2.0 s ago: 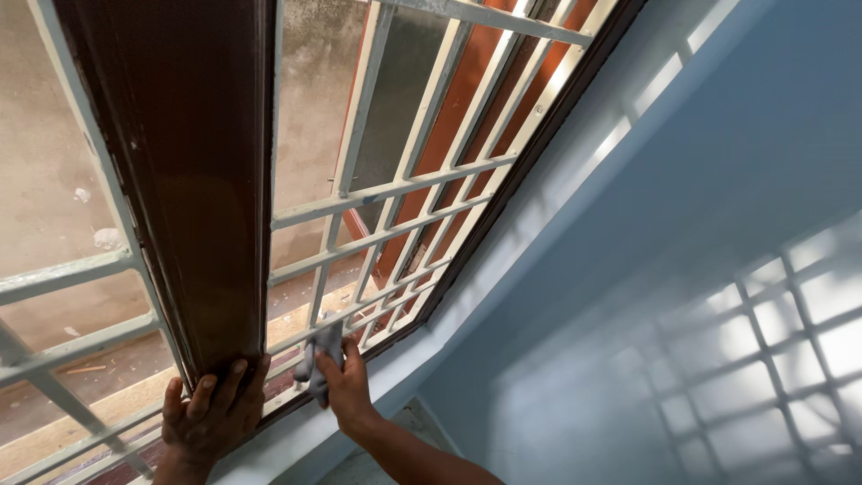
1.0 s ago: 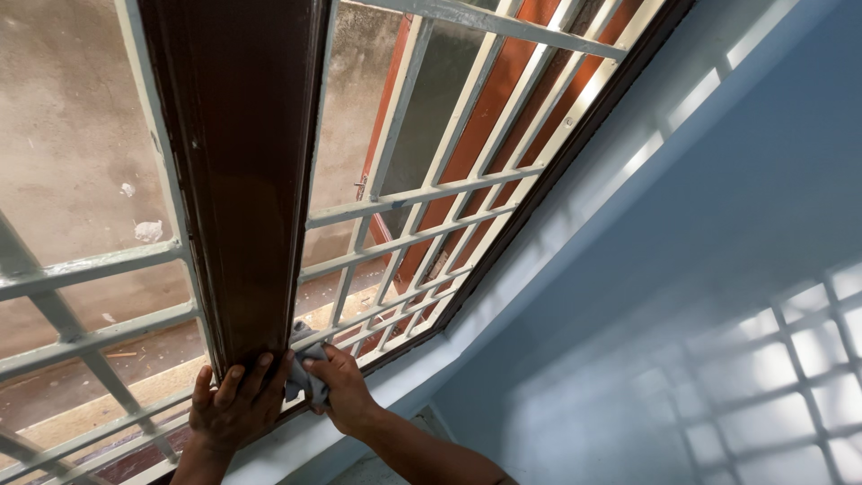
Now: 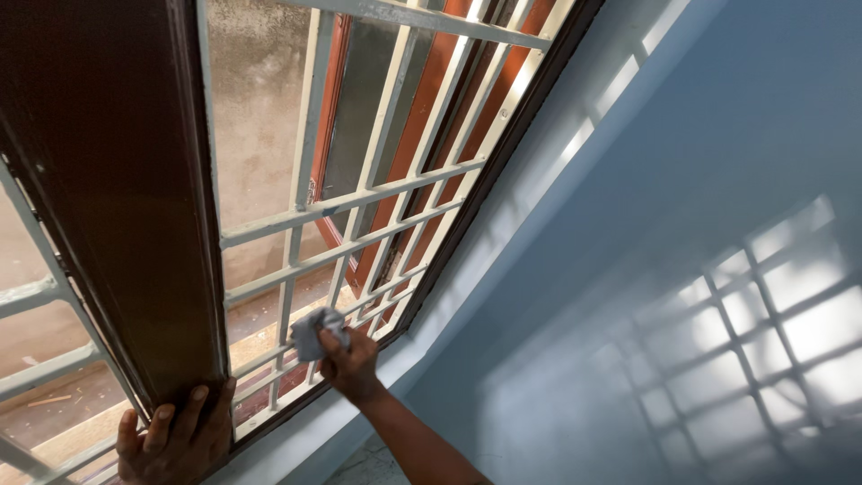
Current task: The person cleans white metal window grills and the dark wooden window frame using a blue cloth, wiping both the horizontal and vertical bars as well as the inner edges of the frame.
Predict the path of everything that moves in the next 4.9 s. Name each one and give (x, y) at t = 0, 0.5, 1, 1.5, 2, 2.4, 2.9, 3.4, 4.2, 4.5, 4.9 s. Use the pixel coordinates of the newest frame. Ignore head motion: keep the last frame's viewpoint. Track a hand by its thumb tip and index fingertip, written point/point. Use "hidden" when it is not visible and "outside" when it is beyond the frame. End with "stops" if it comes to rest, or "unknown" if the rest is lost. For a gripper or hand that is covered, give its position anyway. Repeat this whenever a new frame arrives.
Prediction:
blue-grey cleaning cloth: (317, 333) (453, 238) (435, 266) (447, 169) (140, 325) (62, 309) (165, 384) (208, 430) (385, 341) (374, 347) (248, 423)
left hand: (231, 416)/(233, 387) (228, 419)/(230, 385) (231, 420)/(232, 387) (226, 424)/(230, 393) (209, 421)/(215, 390) (170, 404)/(136, 376) (219, 424)/(191, 388) (248, 472)/(202, 438) outside/(205, 446) outside/(212, 445) (242, 462)/(234, 451)
right hand: (323, 339)/(315, 328) (447, 253)/(457, 231) (422, 274)/(429, 265) (450, 184)/(459, 161) (165, 340)/(163, 282) (37, 361)/(25, 299) (155, 426)/(142, 401) (227, 470)/(201, 447) (375, 363)/(383, 332) (349, 371)/(377, 341) (247, 468)/(258, 416)

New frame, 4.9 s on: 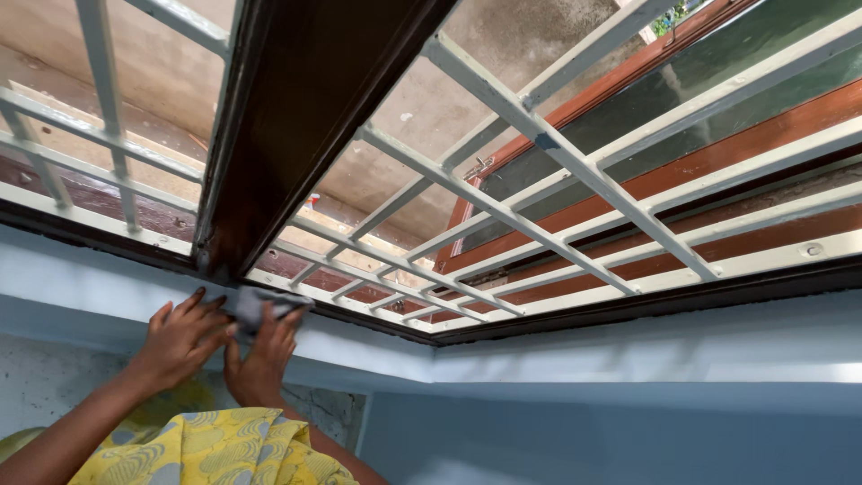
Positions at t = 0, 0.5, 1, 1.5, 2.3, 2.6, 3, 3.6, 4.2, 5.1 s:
blue-grey cleaning cloth: (261, 307) (258, 339) (261, 331) (266, 369) (191, 302) (164, 317) (128, 310) outside outside hidden
left hand: (230, 335)/(230, 317) (237, 340)/(243, 339) (259, 353)/(246, 344) (279, 368)/(258, 345) (123, 287)/(99, 272) (114, 287)/(104, 294) (60, 269)/(48, 273) outside outside unknown
right hand: (229, 343)/(273, 308) (297, 322)/(258, 316) (276, 359)/(284, 328) (291, 370)/(296, 368) (236, 321)/(241, 305) (213, 330)/(209, 314) (160, 330)/(159, 298) outside outside outside

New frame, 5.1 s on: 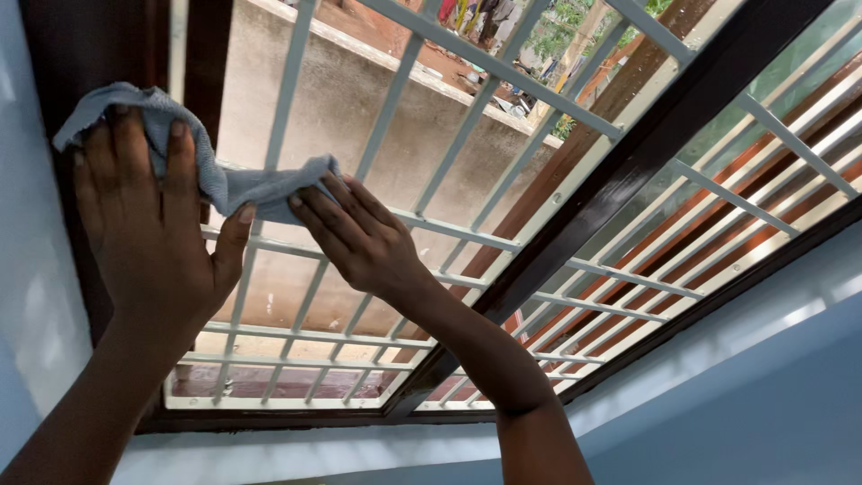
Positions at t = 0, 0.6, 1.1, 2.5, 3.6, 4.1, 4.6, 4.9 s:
blue-grey cleaning cloth: (202, 159) (465, 236) (464, 280) (440, 301) (174, 176) (291, 253) (415, 258) (393, 269)
left hand: (249, 201)/(174, 129) (458, 253)/(454, 213) (470, 312)/(470, 281) (460, 336)/(463, 306) (154, 196)/(142, 168) (283, 266)/(285, 248) (420, 288)/(434, 261) (410, 311)/(416, 289)
right hand: (312, 226)/(295, 199) (529, 267)/(524, 251) (473, 316)/(485, 286) (461, 331)/(468, 297) (274, 229)/(229, 170) (343, 290)/(327, 266) (438, 293)/(440, 266) (430, 309)/(422, 297)

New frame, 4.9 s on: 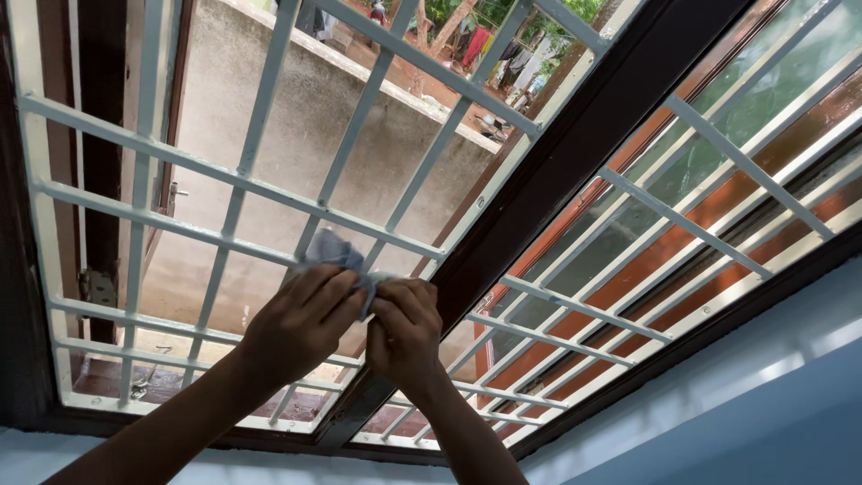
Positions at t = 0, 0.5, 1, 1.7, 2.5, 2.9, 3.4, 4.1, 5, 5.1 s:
blue-grey cleaning cloth: (339, 267) (205, 238) (132, 239) (38, 198) (207, 266) (257, 268) (330, 303) (337, 298) (319, 354) (298, 301)
left hand: (355, 310)/(360, 288) (226, 269)/(228, 248) (91, 237)/(86, 204) (64, 222)/(22, 178) (184, 270)/(196, 252) (235, 283)/(243, 259) (305, 316)/(326, 295) (350, 338)/(364, 308) (291, 348)/(295, 332) (281, 313)/(274, 296)
right hand: (376, 310)/(365, 296) (277, 282)/(252, 254) (196, 247)/(169, 224) (48, 238)/(41, 191) (216, 296)/(204, 282) (270, 309)/(262, 294) (335, 329)/(335, 320) (379, 341)/(377, 311) (333, 378)/(327, 359) (328, 339)/(333, 314)

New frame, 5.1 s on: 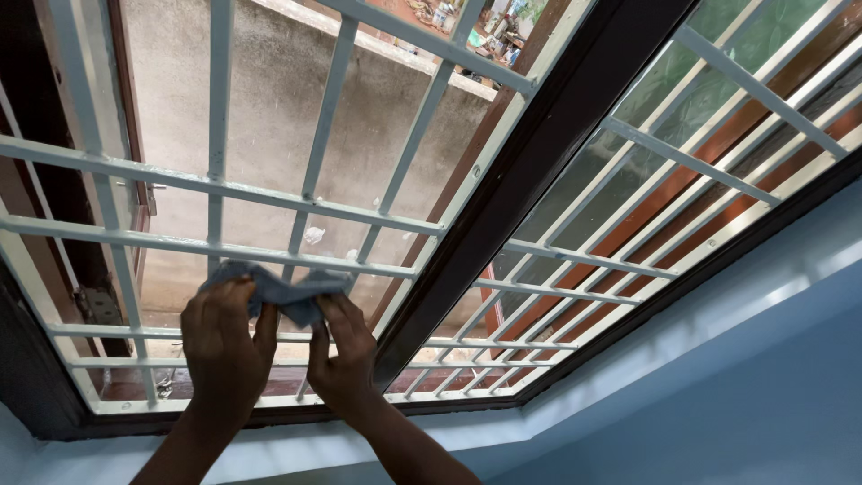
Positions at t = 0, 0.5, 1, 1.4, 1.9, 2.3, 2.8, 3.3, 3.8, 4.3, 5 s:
blue-grey cleaning cloth: (280, 290) (284, 332) (257, 303) (170, 313) (206, 317) (122, 310) (162, 336) (291, 340) (425, 340) (452, 234) (394, 353)
left hand: (265, 305)/(252, 289) (278, 359)/(277, 336) (246, 325)/(244, 292) (157, 337)/(143, 313) (195, 356)/(187, 329) (145, 361)/(111, 340) (155, 374)/(142, 334) (279, 373)/(283, 349) (397, 359)/(410, 341) (454, 270)/(455, 240) (387, 375)/(389, 353)
right hand: (320, 325)/(320, 298) (296, 350)/(296, 342) (262, 331)/(255, 314) (200, 351)/(207, 312) (202, 353)/(202, 333) (125, 340)/(156, 289) (157, 386)/(171, 348) (315, 372)/(316, 344) (427, 356)/(449, 337) (432, 289)/(450, 252) (376, 391)/(388, 359)

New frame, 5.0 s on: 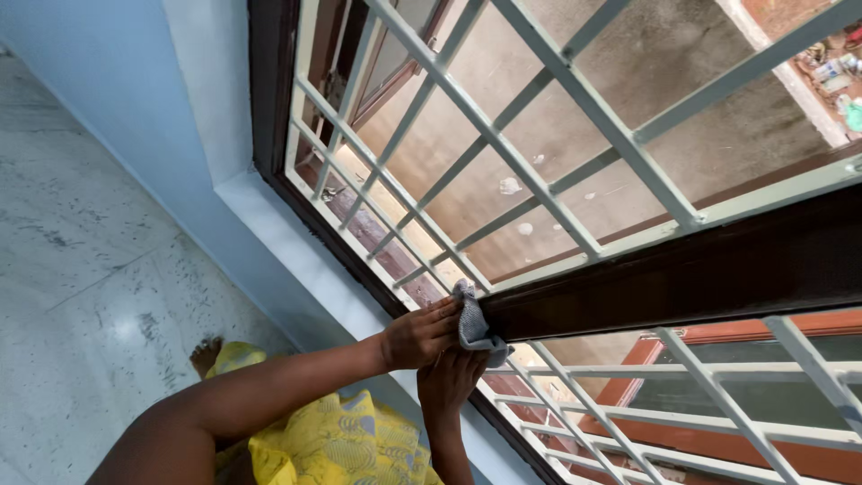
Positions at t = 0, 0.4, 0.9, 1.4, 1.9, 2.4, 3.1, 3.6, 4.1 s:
blue-grey cleaning cloth: (475, 327) (418, 324) (414, 338) (438, 339) (486, 423) (521, 468) outside outside outside
left hand: (456, 340)/(473, 324) (390, 340)/(404, 326) (376, 350)/(399, 337) (392, 359)/(414, 336) (440, 430)/(469, 421) (478, 458)/(510, 457) outside outside (803, 462)/outside
right hand: (433, 344)/(465, 328) (392, 355)/(418, 336) (399, 366)/(415, 352) (436, 362)/(442, 351) (497, 452)/(498, 439) outside/(529, 481) outside outside outside

